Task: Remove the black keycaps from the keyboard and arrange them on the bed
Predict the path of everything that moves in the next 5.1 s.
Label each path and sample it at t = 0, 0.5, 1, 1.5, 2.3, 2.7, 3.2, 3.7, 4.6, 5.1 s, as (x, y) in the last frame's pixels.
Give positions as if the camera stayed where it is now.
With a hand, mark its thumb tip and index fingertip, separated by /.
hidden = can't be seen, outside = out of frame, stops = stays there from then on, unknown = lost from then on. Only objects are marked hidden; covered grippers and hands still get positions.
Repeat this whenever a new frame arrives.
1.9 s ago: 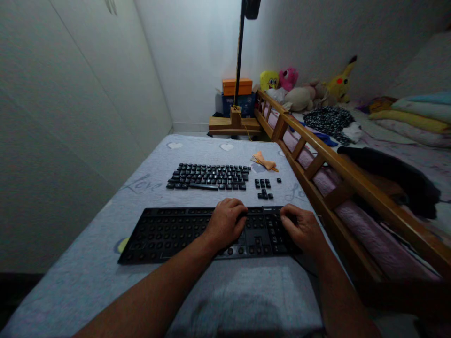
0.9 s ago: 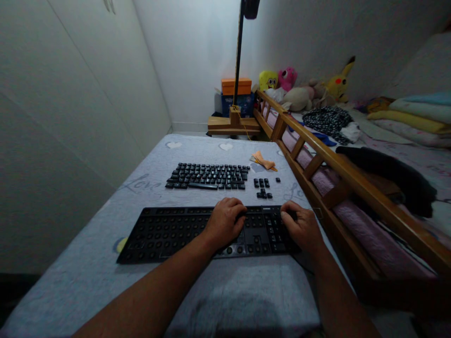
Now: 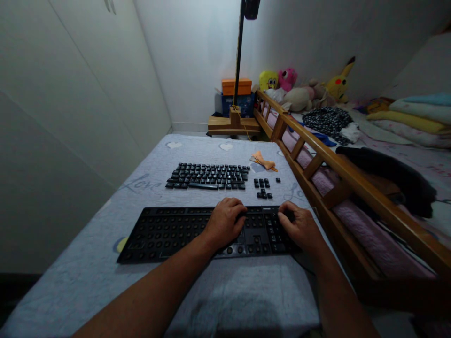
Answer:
black-handled wire keycap puller: (290, 215) (289, 215) (288, 211) (287, 206) (273, 211) (270, 213) (276, 214) (267, 217) (290, 179) (290, 180)
black keycap: hidden hidden hidden hidden (254, 215) (252, 217) (250, 216) (251, 217) (283, 179) (283, 180)
left hand: (243, 217)/(248, 214) (244, 217)/(248, 214) (244, 217)/(248, 214) (243, 217)/(248, 215) (253, 225)/(254, 213) (251, 222)/(252, 217) (250, 221)/(252, 215) (251, 220)/(252, 215) (246, 218)/(251, 211) (244, 217)/(247, 205)
right hand: (279, 213)/(280, 219) (280, 217)/(278, 216) (278, 215)/(277, 215) (278, 211)/(277, 211) (262, 214)/(259, 214) (259, 217)/(257, 216) (270, 215)/(264, 222) (257, 219)/(251, 215) (285, 181)/(283, 179) (285, 181)/(282, 179)

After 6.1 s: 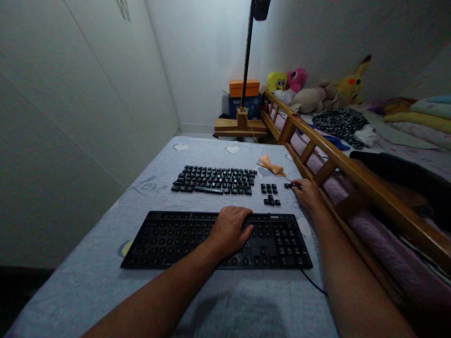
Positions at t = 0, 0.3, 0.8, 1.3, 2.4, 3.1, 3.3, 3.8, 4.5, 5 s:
black-handled wire keycap puller: (297, 186) (297, 186) (311, 181) (320, 206) (309, 231) (306, 226) (305, 221) (306, 224) (306, 222) (305, 217)
right hand: (292, 187)/(289, 184) (292, 187)/(289, 184) (302, 178)/(300, 180) (304, 202)/(301, 207) (300, 231)/(296, 234) (299, 230)/(296, 231) (299, 226)/(295, 227) (294, 227)/(296, 227) (294, 225)/(291, 225) (293, 221)/(292, 222)

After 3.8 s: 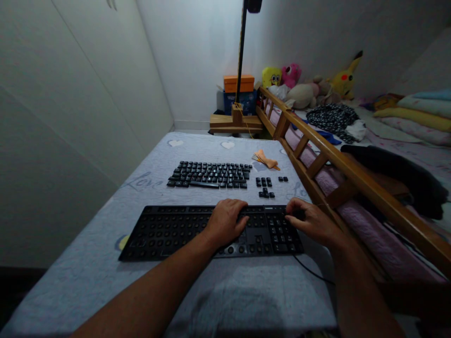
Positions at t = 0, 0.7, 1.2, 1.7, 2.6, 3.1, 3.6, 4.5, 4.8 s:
black-handled wire keycap puller: (299, 213) (298, 212) (298, 207) (299, 205) (286, 212) (297, 211) (284, 216) (301, 177) (298, 178)
black keycap: hidden hidden hidden hidden (268, 215) (266, 214) (268, 213) (292, 174) (290, 177)
left hand: (247, 218)/(248, 207) (247, 218)/(248, 207) (247, 217)/(248, 207) (247, 217)/(250, 205) (267, 219)/(266, 213) (267, 218)/(265, 214) (267, 216)/(269, 211) (259, 218)/(260, 209) (259, 218)/(260, 210)
right hand: (288, 217)/(289, 216) (287, 215)/(285, 215) (286, 211)/(286, 212) (285, 208)/(285, 209) (274, 214)/(272, 214) (288, 205)/(280, 212) (274, 216)/(267, 209) (293, 176)/(291, 175) (292, 178)/(290, 177)

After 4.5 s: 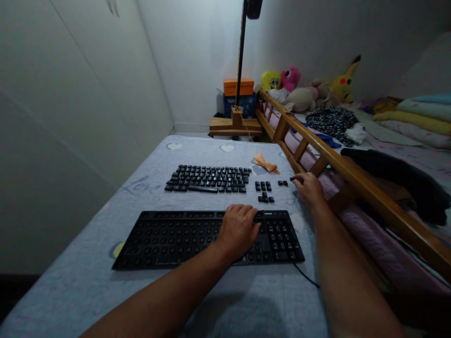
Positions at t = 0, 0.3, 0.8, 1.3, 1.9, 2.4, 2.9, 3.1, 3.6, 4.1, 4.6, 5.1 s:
black-handled wire keycap puller: (301, 181) (298, 182) (296, 183) (295, 183) (295, 182) (295, 182) (312, 173) (315, 178) (309, 212) (307, 219) stops
right hand: (293, 180)/(291, 179) (292, 183)/(290, 181) (291, 183)/(288, 181) (290, 184)/(288, 179) (290, 183)/(287, 180) (290, 184)/(287, 179) (310, 172)/(300, 170) (318, 169)/(305, 173) (294, 208)/(296, 215) (295, 213)/(295, 220) (293, 215)/(293, 224) (295, 216)/(293, 224)

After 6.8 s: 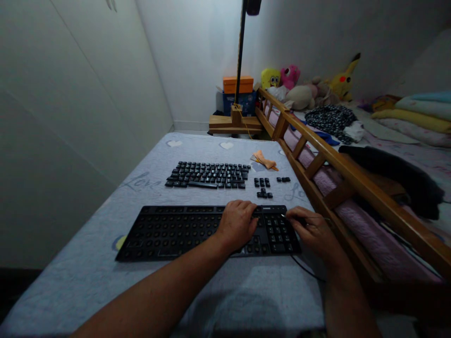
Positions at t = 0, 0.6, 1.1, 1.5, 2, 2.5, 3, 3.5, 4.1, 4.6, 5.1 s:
black-handled wire keycap puller: (301, 221) (304, 219) (304, 217) (302, 211) (302, 211) (301, 211) (301, 208) (303, 205) (287, 209) (282, 211) (281, 213)
right hand: (291, 219)/(285, 221) (294, 216)/(288, 218) (293, 214)/(288, 217) (294, 212)/(293, 218) (291, 214)/(291, 215) (289, 213)/(288, 212) (288, 212)/(289, 213) (289, 209)/(289, 210) (274, 213)/(273, 213) (270, 214)/(269, 214) (269, 215)/(270, 214)

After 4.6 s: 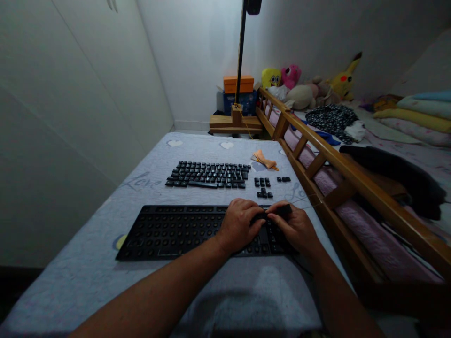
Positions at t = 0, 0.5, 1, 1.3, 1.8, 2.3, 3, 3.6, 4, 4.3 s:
black-handled wire keycap puller: (282, 211) (281, 213) (290, 216) (282, 216) (280, 215) (306, 174) (301, 179) stops
black keycap: (265, 216) (263, 216) (261, 214) (266, 214) (266, 214) (296, 173) (293, 180) stops
right hand: (270, 214)/(269, 214) (269, 215)/(270, 214) (280, 208)/(274, 219) (272, 213)/(265, 209) (269, 215)/(265, 213) (297, 176)/(297, 174) (296, 180)/(293, 179) (294, 179)/(290, 177) stops

